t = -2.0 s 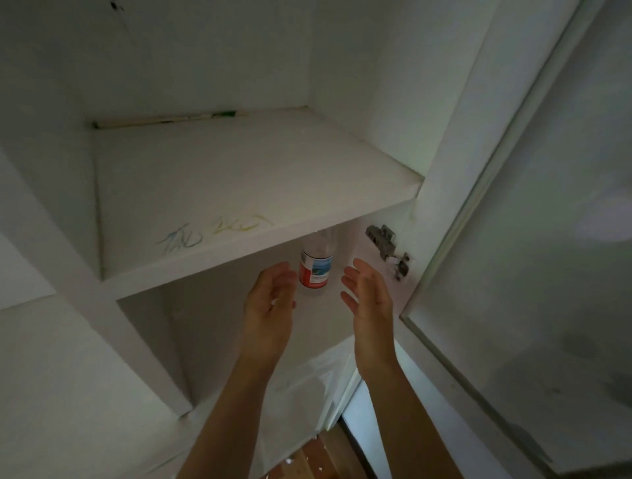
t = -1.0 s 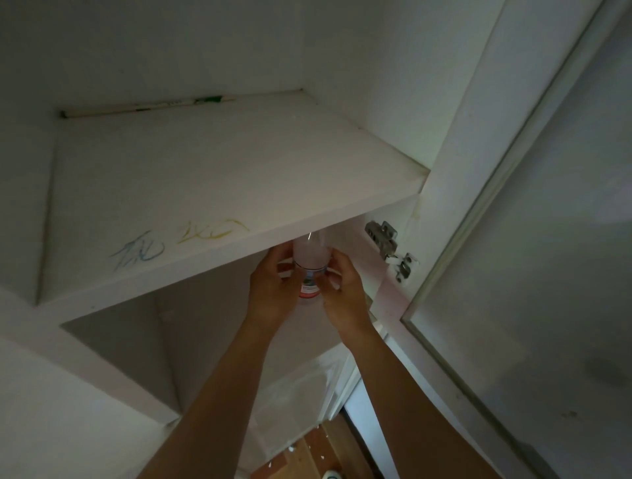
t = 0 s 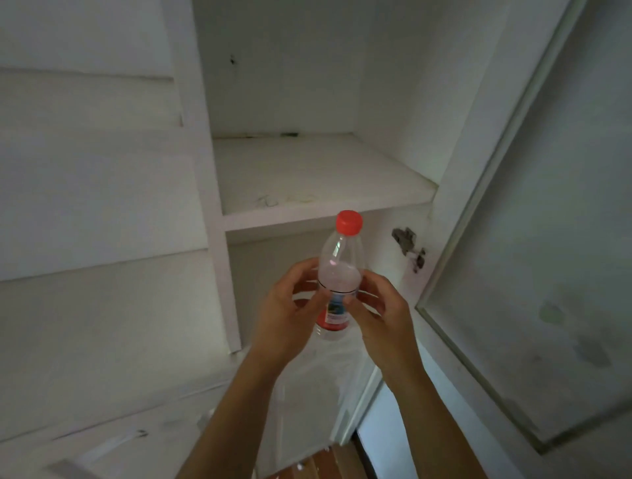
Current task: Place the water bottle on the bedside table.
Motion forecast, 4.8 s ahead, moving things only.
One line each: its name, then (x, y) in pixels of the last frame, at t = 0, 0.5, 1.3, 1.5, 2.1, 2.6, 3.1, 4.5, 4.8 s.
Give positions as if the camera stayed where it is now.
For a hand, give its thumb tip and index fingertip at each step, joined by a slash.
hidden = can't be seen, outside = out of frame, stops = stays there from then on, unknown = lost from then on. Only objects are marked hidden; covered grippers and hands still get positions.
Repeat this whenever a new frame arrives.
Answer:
clear water bottle with red cap: (340, 278) (307, 362) hidden hidden hidden hidden hidden hidden hidden
left hand: (326, 288)/(326, 262) (293, 399)/(275, 351) unknown
right hand: (344, 294)/(354, 272) (323, 397)/(330, 353) unknown

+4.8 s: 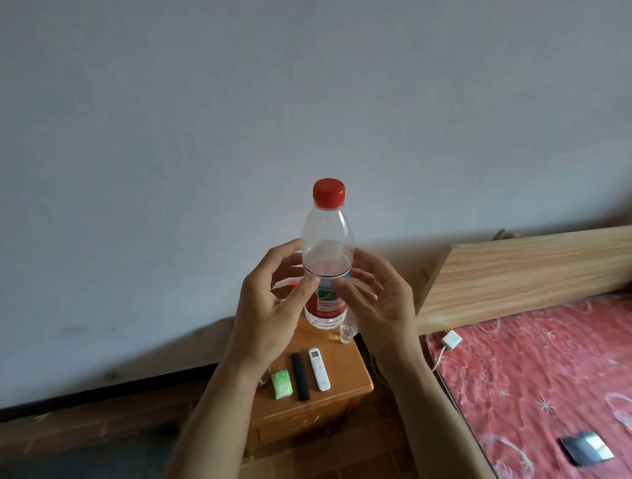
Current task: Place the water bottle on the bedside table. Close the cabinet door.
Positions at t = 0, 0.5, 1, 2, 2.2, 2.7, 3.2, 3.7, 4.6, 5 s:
clear water bottle with red cap: (327, 259) (287, 239) (269, 268) (260, 310) (258, 312) (257, 307) (259, 310) (259, 310) (259, 310) hidden
left hand: (317, 274)/(305, 242) (284, 248)/(275, 231) (265, 278)/(260, 262) (258, 317)/(253, 305) (258, 317)/(252, 306) (256, 312)/(244, 296) (245, 246)/(243, 240) (226, 171)/(228, 164) (204, 159)/(193, 147) outside
right hand: (336, 282)/(345, 253) (292, 250)/(298, 233) (272, 273)/(276, 264) (260, 318)/(265, 307) (259, 319)/(264, 307) (256, 311)/(266, 299) (263, 244)/(264, 243) (272, 170)/(269, 166) (262, 110)/(233, 103) (47, 165)/outside

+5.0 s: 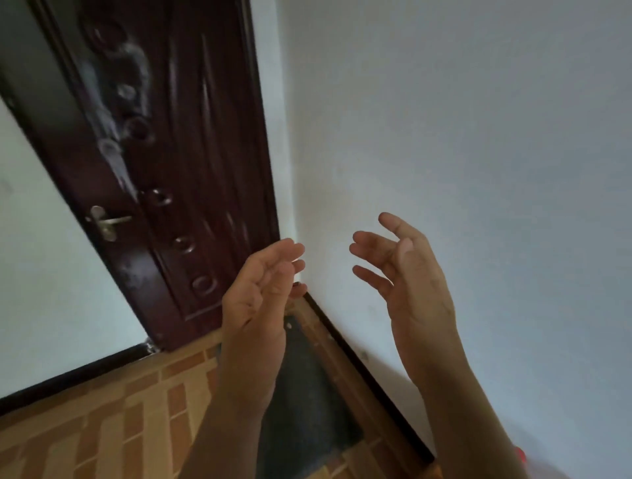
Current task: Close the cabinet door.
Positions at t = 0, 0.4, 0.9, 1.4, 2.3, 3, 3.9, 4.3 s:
left hand: (289, 265)/(300, 245) outside outside outside outside outside outside outside
right hand: (400, 236)/(376, 216) (64, 268)/(55, 254) outside outside outside outside outside outside

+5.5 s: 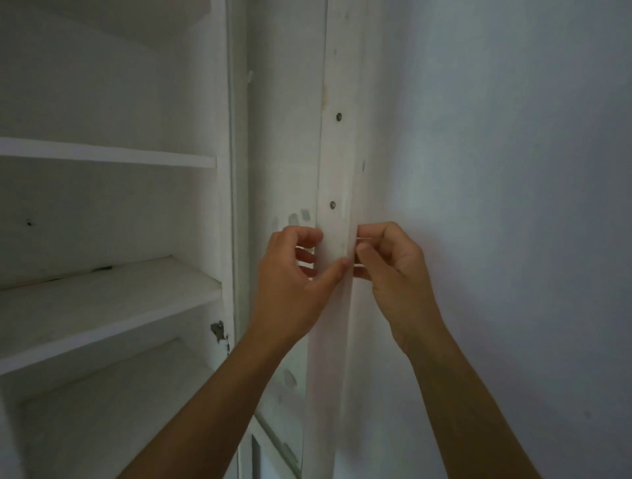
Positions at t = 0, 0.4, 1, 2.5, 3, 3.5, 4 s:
white-framed glass cabinet door: (301, 202) (264, 189) (206, 188) (66, 168) (70, 172) (71, 171) (63, 169)
left hand: (347, 256)/(319, 234) (298, 266)/(263, 236) (206, 279)/(150, 233) outside outside outside outside
right hand: (363, 245)/(350, 239) (297, 221)/(300, 207) (195, 218)/(223, 169) outside outside outside outside

